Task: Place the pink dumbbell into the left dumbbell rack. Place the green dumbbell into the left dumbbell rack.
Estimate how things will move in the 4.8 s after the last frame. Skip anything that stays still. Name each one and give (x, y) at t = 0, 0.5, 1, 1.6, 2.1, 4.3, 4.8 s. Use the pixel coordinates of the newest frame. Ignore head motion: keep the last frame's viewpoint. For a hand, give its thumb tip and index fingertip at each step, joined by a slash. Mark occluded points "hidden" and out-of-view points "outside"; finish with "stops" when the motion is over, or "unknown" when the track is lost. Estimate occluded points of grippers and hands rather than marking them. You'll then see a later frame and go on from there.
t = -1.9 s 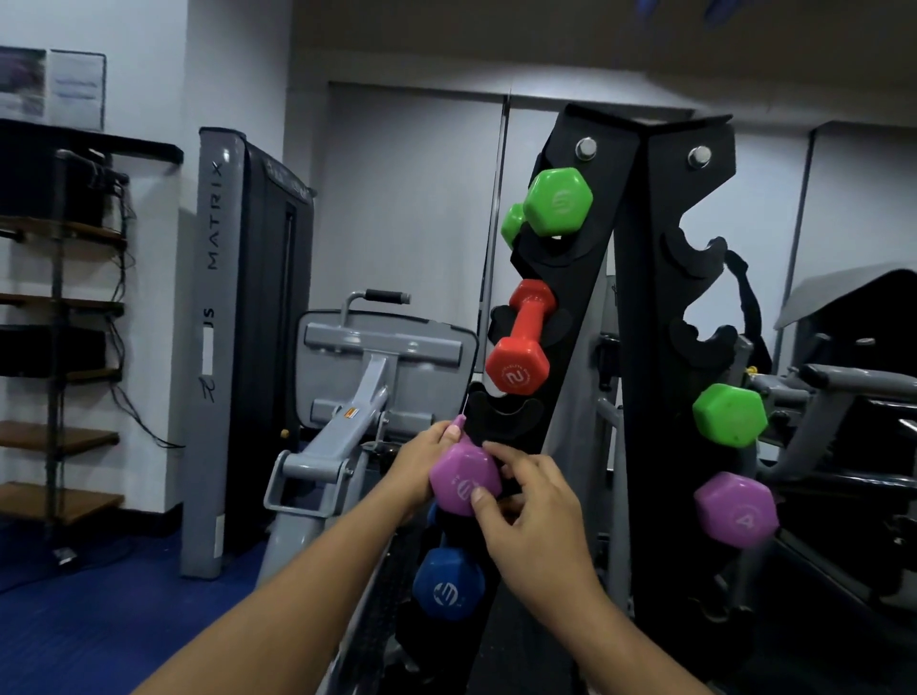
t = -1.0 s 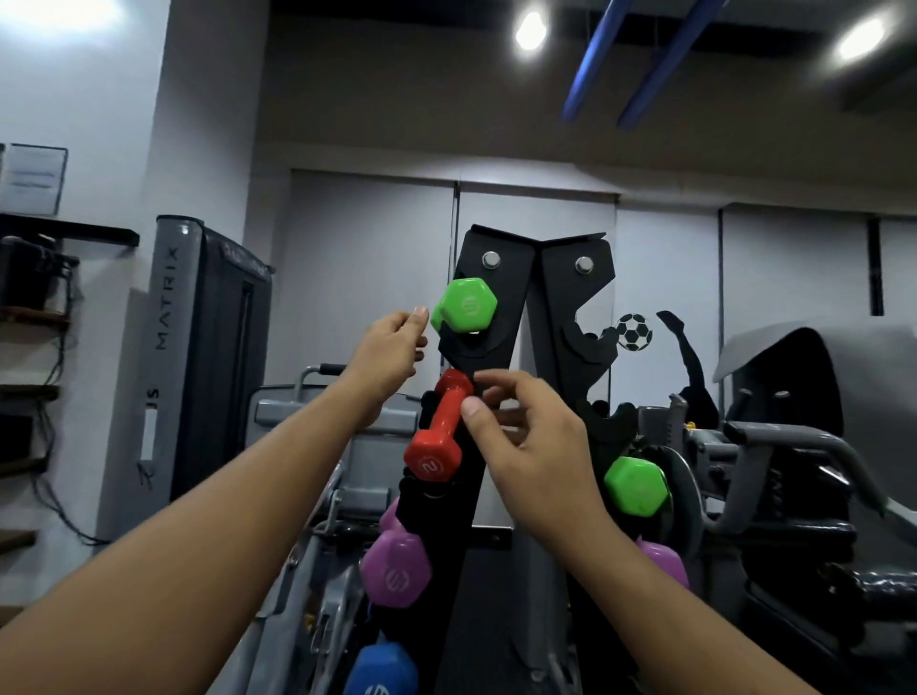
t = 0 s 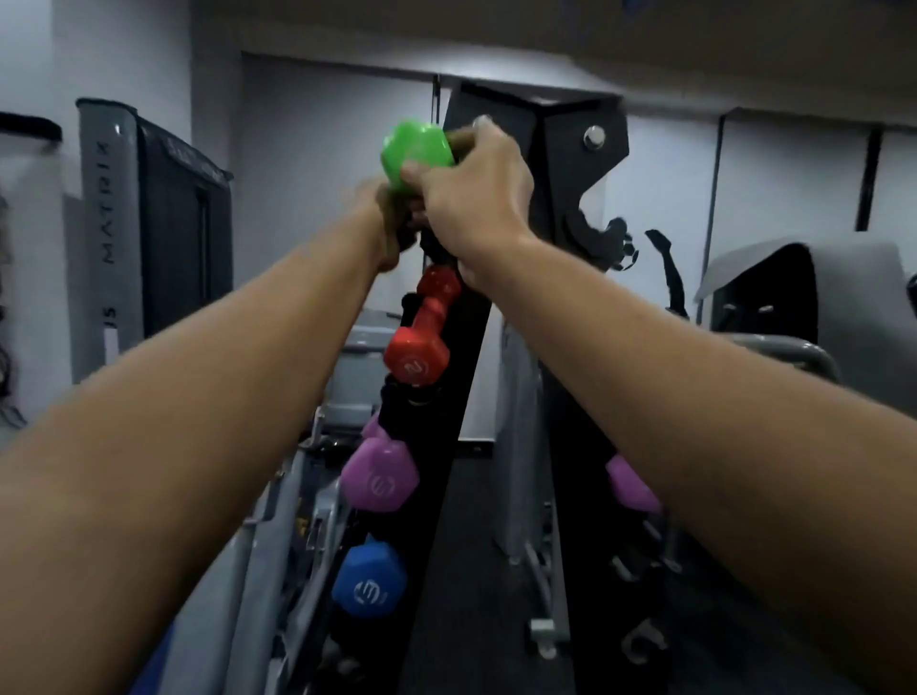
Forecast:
bright green dumbbell: (414, 156) (263, 344) (345, 407) (400, 408) stops
right hand: (397, 168)/(429, 157) (291, 393)/(262, 316) (353, 452)/(346, 390) (404, 418)/(421, 388) (408, 416)/(449, 359) (516, 585)/(517, 560) outside

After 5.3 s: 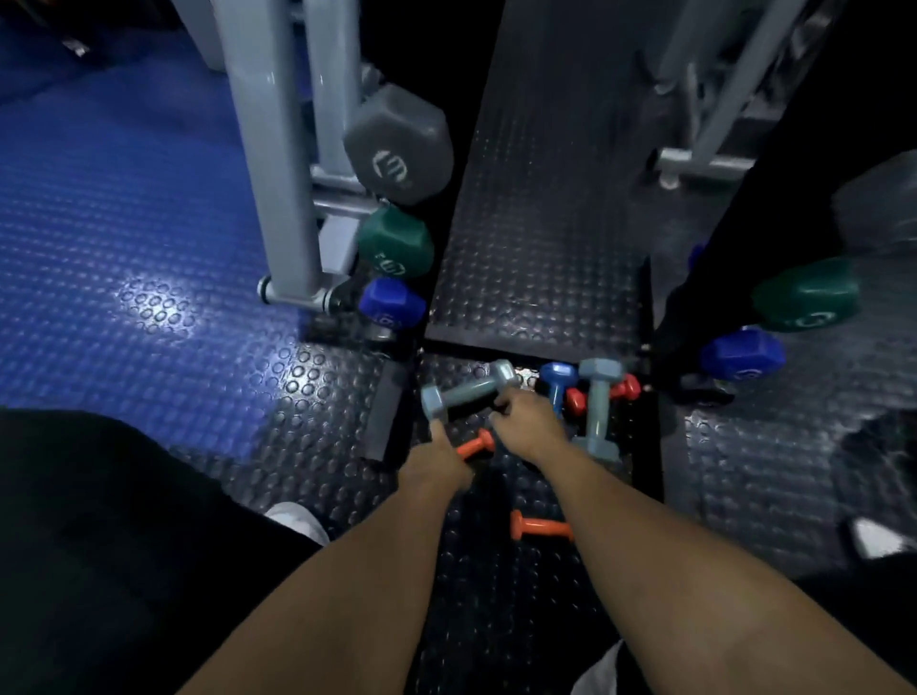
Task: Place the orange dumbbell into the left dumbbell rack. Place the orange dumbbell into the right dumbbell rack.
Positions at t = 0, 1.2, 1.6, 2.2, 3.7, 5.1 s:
orange dumbbell: (470, 447) (504, 387) (646, 201) hidden hidden hidden
left hand: (461, 471)/(431, 419) (486, 400)/(482, 385) (581, 226)/(607, 199) unknown
right hand: (495, 416)/(497, 410) (519, 393)/(525, 378) (689, 207)/(693, 187) unknown

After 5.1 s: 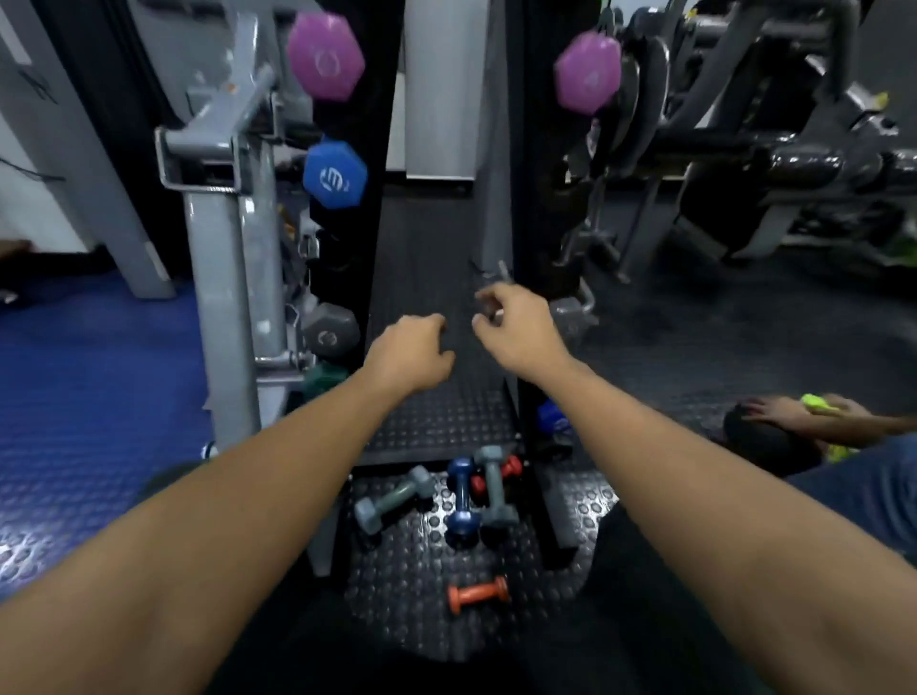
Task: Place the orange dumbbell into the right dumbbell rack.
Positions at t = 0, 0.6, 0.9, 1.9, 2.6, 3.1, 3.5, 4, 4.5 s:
orange dumbbell: (479, 593) (479, 593) (479, 593) (452, 453) (467, 218) outside outside outside outside
left hand: (454, 356)/(440, 334) (453, 507)/(444, 494) (464, 587)/(450, 575) (428, 470)/(434, 453) (433, 240)/(426, 213) outside outside outside outside
right hand: (475, 321)/(478, 304) (487, 505)/(496, 498) (494, 570)/(496, 577) (467, 467)/(468, 453) (479, 246)/(488, 228) outside outside outside outside

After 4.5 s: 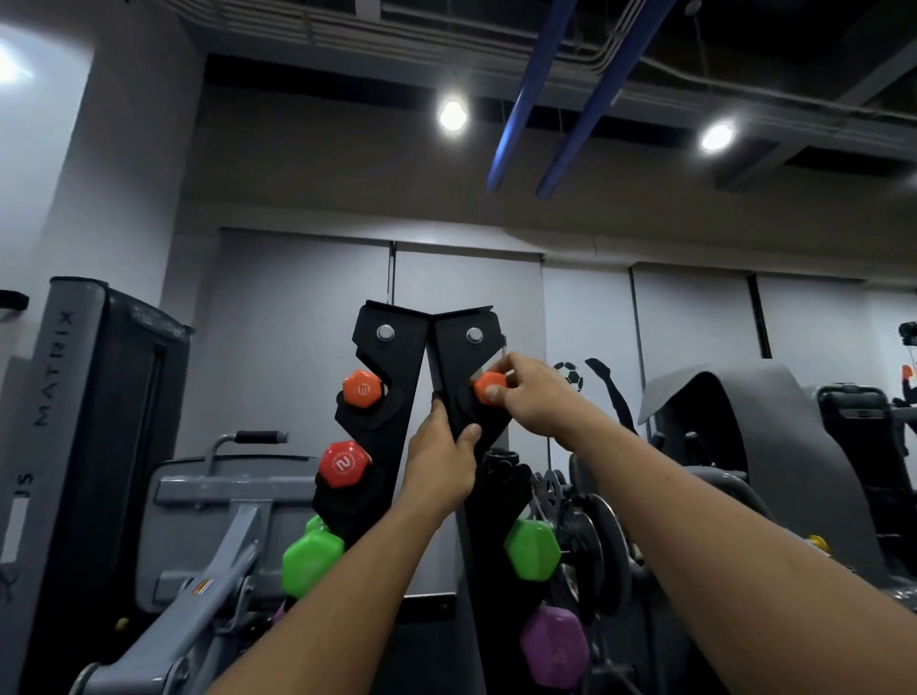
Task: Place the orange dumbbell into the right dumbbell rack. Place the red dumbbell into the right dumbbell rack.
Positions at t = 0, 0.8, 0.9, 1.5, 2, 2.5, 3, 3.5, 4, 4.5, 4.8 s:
left hand: (474, 422)/(459, 397) (476, 432)/(454, 401) (473, 433)/(451, 404) (472, 493)/(440, 447) outside/(414, 617) outside outside outside outside outside outside
right hand: (489, 387)/(492, 375) (489, 420)/(490, 386) (485, 423)/(489, 387) (501, 466)/(519, 421) outside/(466, 628) outside outside outside outside outside outside

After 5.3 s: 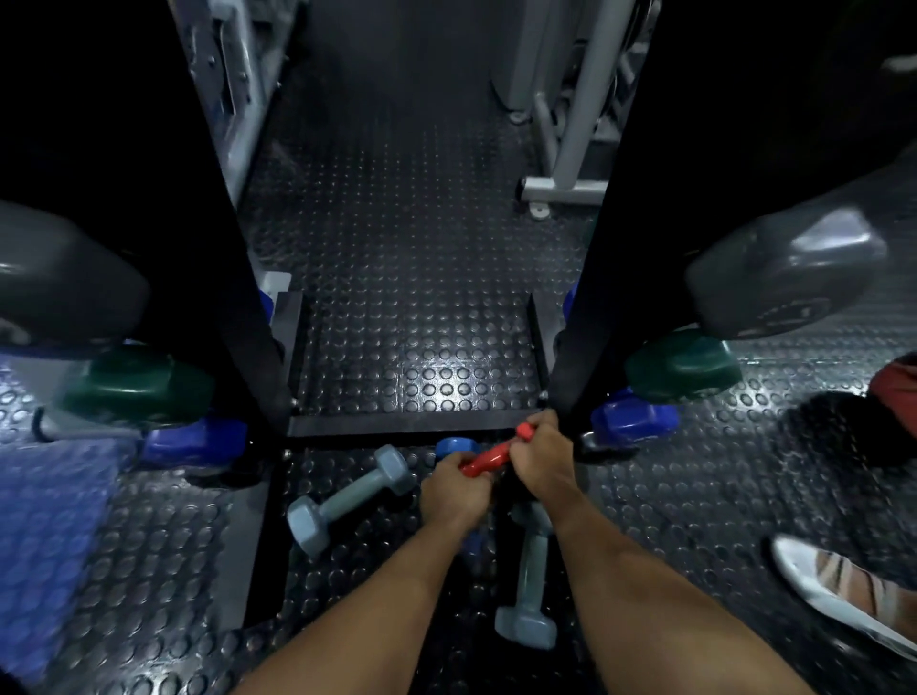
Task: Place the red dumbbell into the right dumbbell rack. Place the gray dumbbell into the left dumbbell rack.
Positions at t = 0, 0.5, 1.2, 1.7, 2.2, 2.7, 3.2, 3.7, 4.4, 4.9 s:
red dumbbell: (496, 454) (454, 407) hidden hidden hidden hidden hidden hidden hidden hidden
left hand: (490, 474)/(479, 458) (417, 397)/(416, 397) unknown
right hand: (523, 447)/(528, 433) (490, 400)/(492, 392) unknown

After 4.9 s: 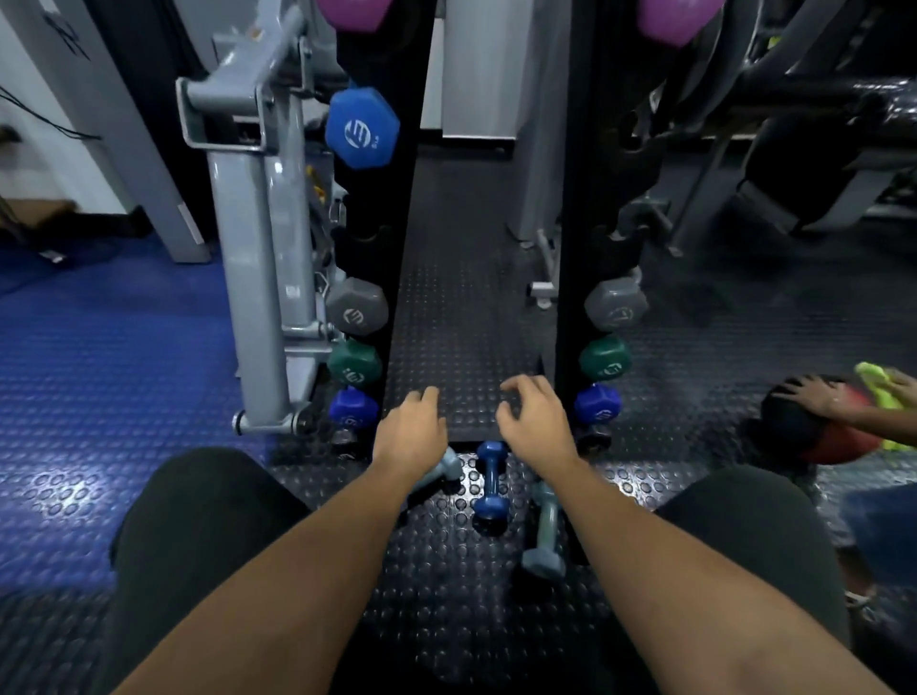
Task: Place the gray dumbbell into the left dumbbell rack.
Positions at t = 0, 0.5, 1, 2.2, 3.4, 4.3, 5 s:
gray dumbbell: (434, 473) (434, 473) (420, 482) (487, 284) (309, 204) (352, 231) (365, 236)
left hand: (443, 416)/(434, 399) (421, 470)/(402, 448) (416, 500)/(387, 475) (440, 294)/(445, 243) (254, 174)/(248, 157) (351, 185)/(363, 182) (333, 190)/(331, 184)
right hand: (504, 406)/(503, 392) (460, 446)/(465, 437) (436, 470)/(443, 448) (525, 279)/(538, 273) (356, 269)/(345, 199) (351, 238)/(363, 206) (379, 242)/(401, 215)

